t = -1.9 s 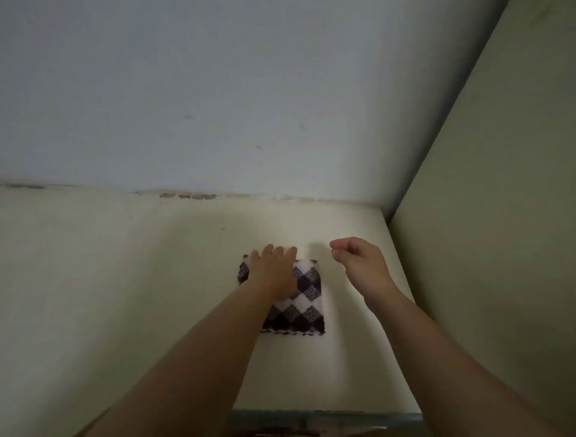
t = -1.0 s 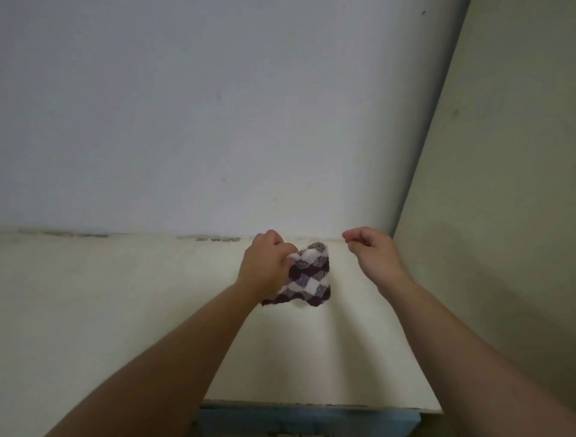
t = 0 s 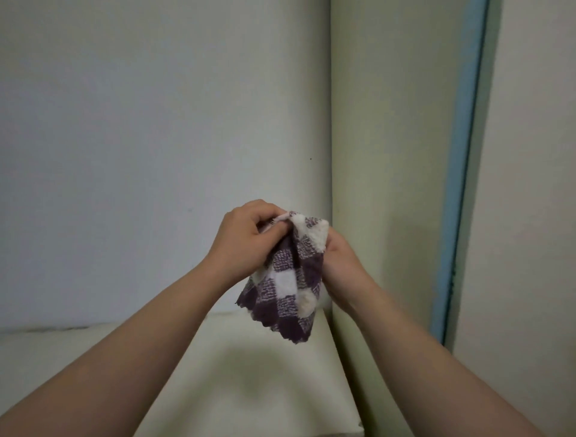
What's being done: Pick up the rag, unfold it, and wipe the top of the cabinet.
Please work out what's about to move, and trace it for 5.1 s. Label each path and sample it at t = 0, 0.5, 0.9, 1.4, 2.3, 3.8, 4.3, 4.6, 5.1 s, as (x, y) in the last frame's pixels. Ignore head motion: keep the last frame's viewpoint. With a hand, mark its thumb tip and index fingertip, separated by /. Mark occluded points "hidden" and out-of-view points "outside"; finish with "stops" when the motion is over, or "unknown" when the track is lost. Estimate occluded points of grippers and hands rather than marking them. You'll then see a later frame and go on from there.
purple and white checkered rag: (288, 275) outside outside outside outside outside outside outside outside
left hand: (285, 220)/(295, 224) (492, 214)/(490, 227) outside (572, 165)/outside outside/(527, 183) outside outside outside outside
right hand: (287, 245)/(284, 234) (561, 245)/(573, 224) outside outside outside outside outside outside outside

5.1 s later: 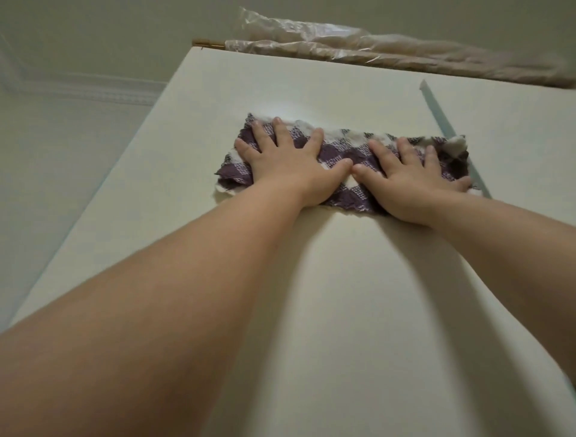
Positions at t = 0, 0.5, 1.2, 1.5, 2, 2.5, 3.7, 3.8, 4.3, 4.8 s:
purple and white checkered rag: (351, 169) (382, 165) (235, 152) (245, 148) (345, 175) (372, 256) (287, 301) (277, 325) outside outside
left hand: (349, 157)/(317, 123) (381, 154)/(347, 121) (224, 142)/(198, 113) (238, 139)/(207, 110) (345, 166)/(305, 131) (370, 249)/(319, 193) (282, 299)/(237, 219) (271, 322)/(224, 239) outside/(151, 433) outside/(172, 415)
right hand: (352, 163)/(370, 138) (386, 157)/(404, 133) (235, 147)/(256, 119) (247, 145)/(266, 116) (349, 169)/(363, 139) (382, 251)/(393, 203) (292, 294)/(316, 234) (285, 316)/(310, 250) outside outside

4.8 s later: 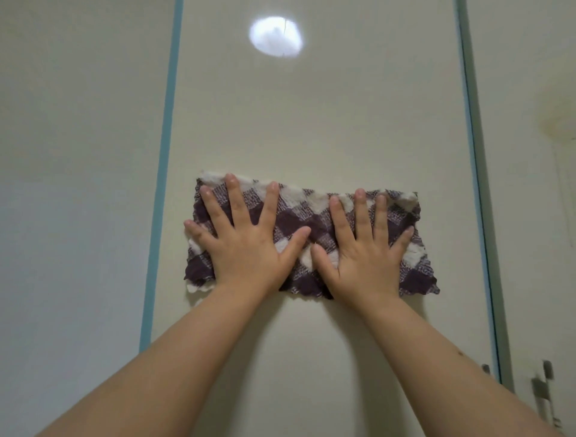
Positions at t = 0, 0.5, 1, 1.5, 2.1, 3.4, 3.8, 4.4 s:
purple and white checkered rag: (309, 241) (368, 179) (392, 262) (358, 298) (277, 303) (341, 382) outside outside
left hand: (306, 226)/(268, 178) (379, 167)/(336, 119) (401, 258)/(373, 198) (362, 291)/(331, 229) (273, 297)/(233, 241) (343, 361)/(292, 312) (370, 434)/(324, 377) outside/(286, 396)
right hand: (313, 244)/(336, 196) (373, 178)/(393, 135) (403, 271)/(433, 232) (366, 304)/(401, 265) (281, 306)/(307, 258) (350, 371)/(374, 321) outside/(399, 387) outside/(364, 396)

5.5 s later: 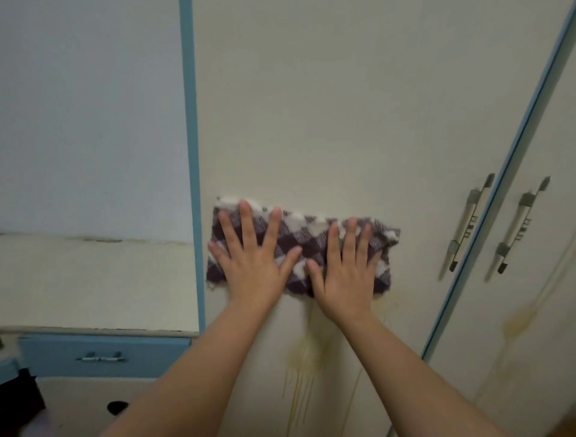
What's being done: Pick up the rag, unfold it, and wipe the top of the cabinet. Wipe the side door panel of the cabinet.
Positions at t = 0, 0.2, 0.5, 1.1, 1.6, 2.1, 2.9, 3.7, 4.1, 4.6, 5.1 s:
purple and white checkered rag: (301, 252) (286, 204) (290, 253) (317, 286) (377, 291) (391, 310) (291, 303) (247, 304) (266, 307) (360, 316) (383, 363)
left hand: (302, 248)/(270, 205) (283, 204)/(249, 156) (290, 253)/(263, 210) (320, 286)/(297, 245) (384, 296)/(371, 255) (393, 314)/(383, 278) (282, 315)/(266, 279) (232, 323)/(201, 293) (254, 341)/(228, 309) (277, 358)/(254, 320) (243, 350)/(213, 328)
right hand: (310, 254)/(337, 221) (288, 199)/(318, 161) (297, 252)/(319, 217) (322, 291)/(345, 256) (384, 296)/(402, 265) (395, 314)/(410, 281) (290, 291)/(312, 267) (224, 307)/(221, 280) (241, 309)/(250, 286) (332, 313)/(359, 282) (361, 345)/(408, 344)

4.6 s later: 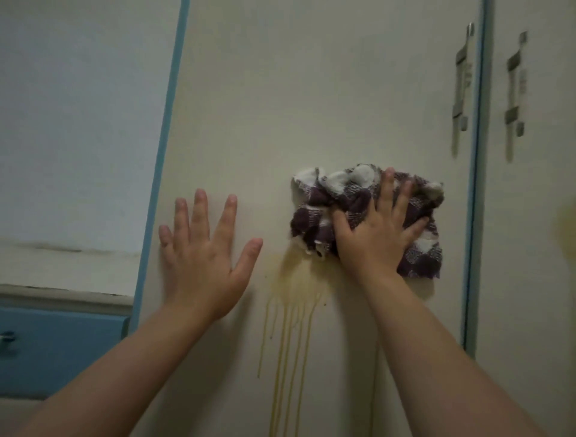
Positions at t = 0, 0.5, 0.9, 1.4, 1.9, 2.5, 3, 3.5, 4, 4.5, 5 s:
purple and white checkered rag: (369, 221) (413, 282) (296, 265) (209, 265) (253, 324) (384, 342) (428, 384) (314, 400) (217, 370) outside outside
left hand: (255, 238)/(228, 191) (206, 245)/(168, 208) (170, 236)/(152, 205) (164, 269)/(149, 218) (207, 299)/(178, 251) (230, 301)/(189, 260) (222, 300)/(192, 260) (188, 319)/(156, 273) (134, 373)/(136, 319) (175, 381)/(152, 332) (189, 412)/(142, 363)
right hand: (332, 210)/(361, 178) (377, 262)/(441, 234) (256, 265)/(280, 224) (147, 276)/(154, 226) (220, 343)/(216, 288) (349, 333)/(371, 291) (397, 364)/(430, 329) (279, 384)/(315, 341) (177, 381)/(197, 321) outside/(159, 393) outside/(232, 414)

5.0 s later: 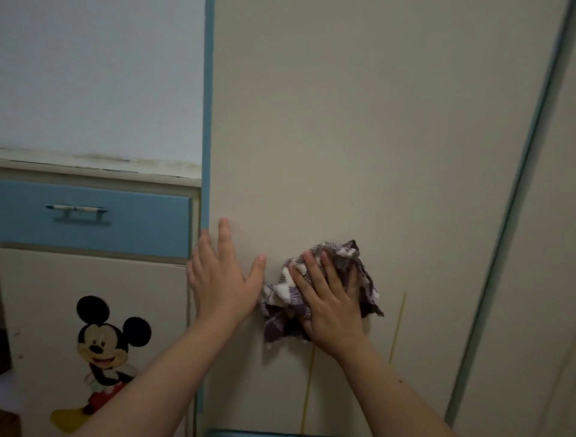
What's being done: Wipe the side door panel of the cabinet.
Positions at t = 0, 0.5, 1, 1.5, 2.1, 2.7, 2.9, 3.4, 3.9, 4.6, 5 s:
purple and white checkered rag: (320, 290) (441, 301) (419, 348) (306, 333) (242, 349) (298, 385) (341, 391) (424, 418) outside (298, 420) (239, 411)
left hand: (260, 252)/(218, 214) (262, 240)/(224, 214) (247, 268)/(217, 236) (207, 280)/(202, 249) (230, 323)/(211, 283) (249, 329)/(212, 294) (259, 330)/(219, 295) (258, 329)/(227, 296) (250, 330)/(229, 298) (224, 344)/(208, 312) (203, 342)/(200, 312)
right hand: (296, 301)/(292, 259) (410, 290)/(430, 263) (382, 346)/(420, 306) (274, 338)/(291, 296) (214, 374)/(209, 333) (284, 392)/(270, 365) (328, 391)/(317, 362) (391, 410)/(443, 383) outside/(413, 418) outside/(263, 408) (234, 431)/(210, 423)

